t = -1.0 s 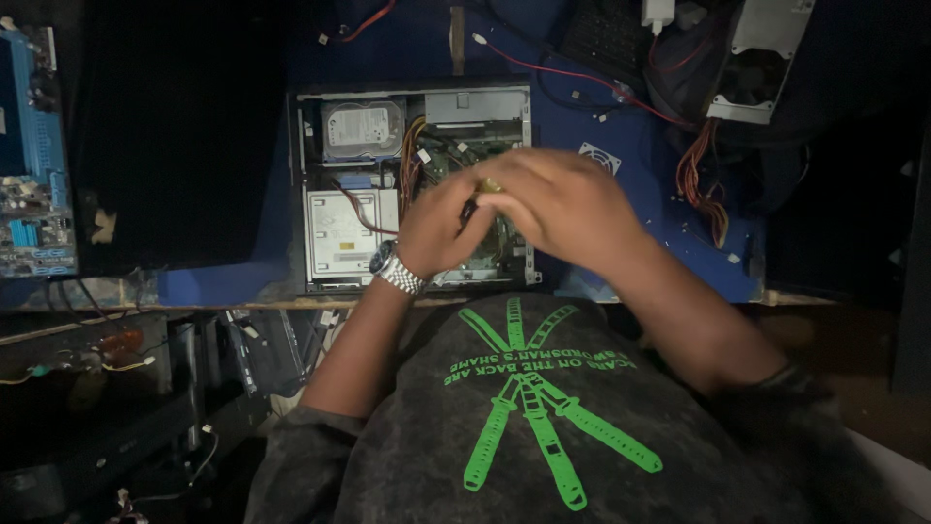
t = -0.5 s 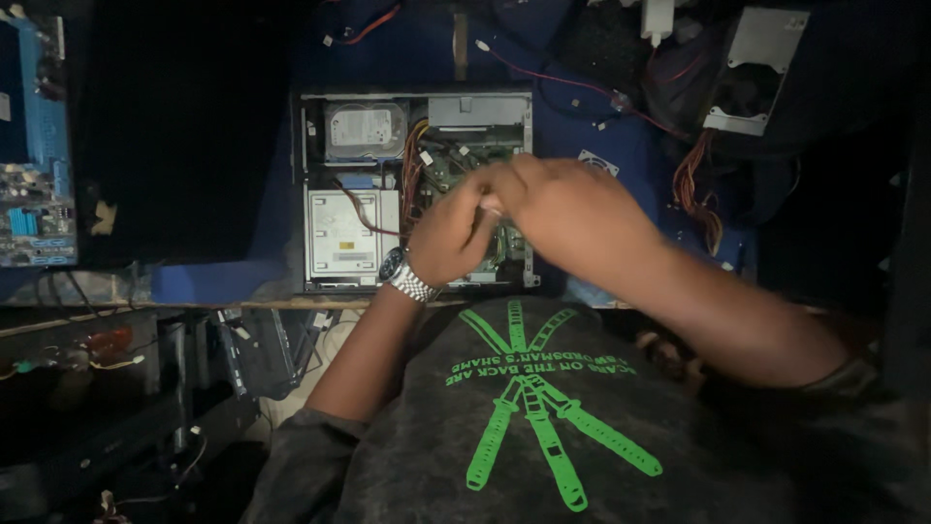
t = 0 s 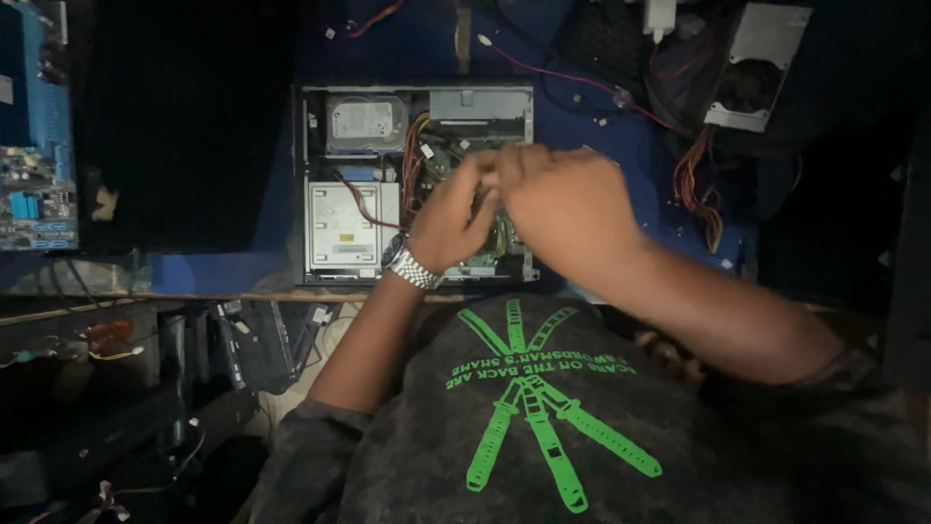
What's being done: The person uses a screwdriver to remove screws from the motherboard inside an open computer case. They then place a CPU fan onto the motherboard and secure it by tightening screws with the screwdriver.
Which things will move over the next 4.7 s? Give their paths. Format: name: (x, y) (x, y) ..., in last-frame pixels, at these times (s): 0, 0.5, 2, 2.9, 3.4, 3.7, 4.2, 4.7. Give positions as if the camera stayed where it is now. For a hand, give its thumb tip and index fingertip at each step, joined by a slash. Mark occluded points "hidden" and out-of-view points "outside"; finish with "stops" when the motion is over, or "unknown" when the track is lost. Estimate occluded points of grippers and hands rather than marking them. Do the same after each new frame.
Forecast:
yellow and black screwdriver: (490, 179) hidden hidden hidden (552, 77) (525, 81) hidden hidden
left hand: (499, 193)/(500, 161) (506, 188)/(506, 152) (521, 123)/(547, 68) (524, 106)/(541, 64) (536, 111)/(551, 93) (524, 115)/(546, 84) (528, 115)/(543, 96) (528, 129)/(539, 126)
right hand: (506, 187)/(512, 156) (507, 194)/(507, 166) (489, 86)/(494, 25) (506, 70)/(504, 7) (500, 60)/(557, 56) (522, 84)/(536, 49) (549, 78)/(541, 6) (545, 73)/(589, 81)

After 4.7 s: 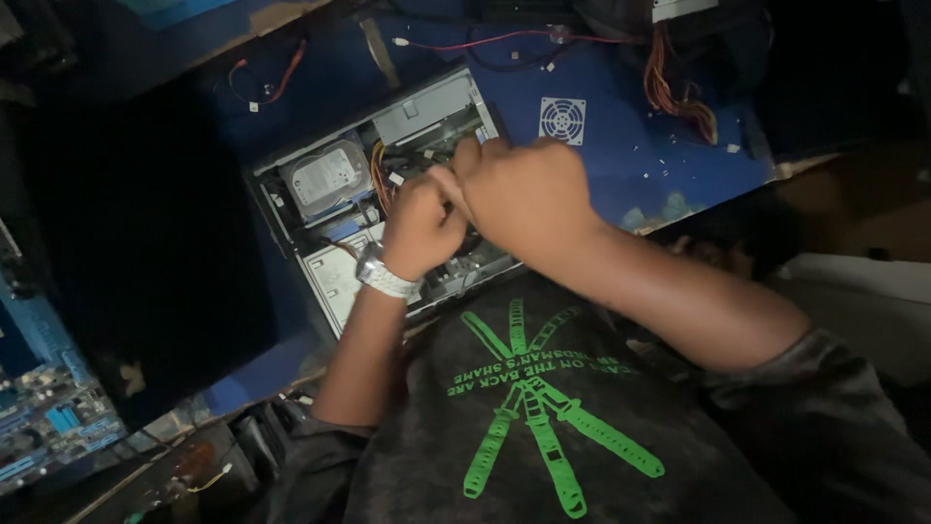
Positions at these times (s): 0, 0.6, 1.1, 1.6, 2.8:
left hand: (461, 205)/(468, 200) (466, 211)/(458, 171) (456, 199)/(458, 199) (459, 205)/(452, 188) (460, 203)/(464, 186)
right hand: (451, 181)/(486, 174) (467, 212)/(457, 186) (423, 184)/(484, 176) (453, 205)/(461, 170) (450, 218)/(437, 188)

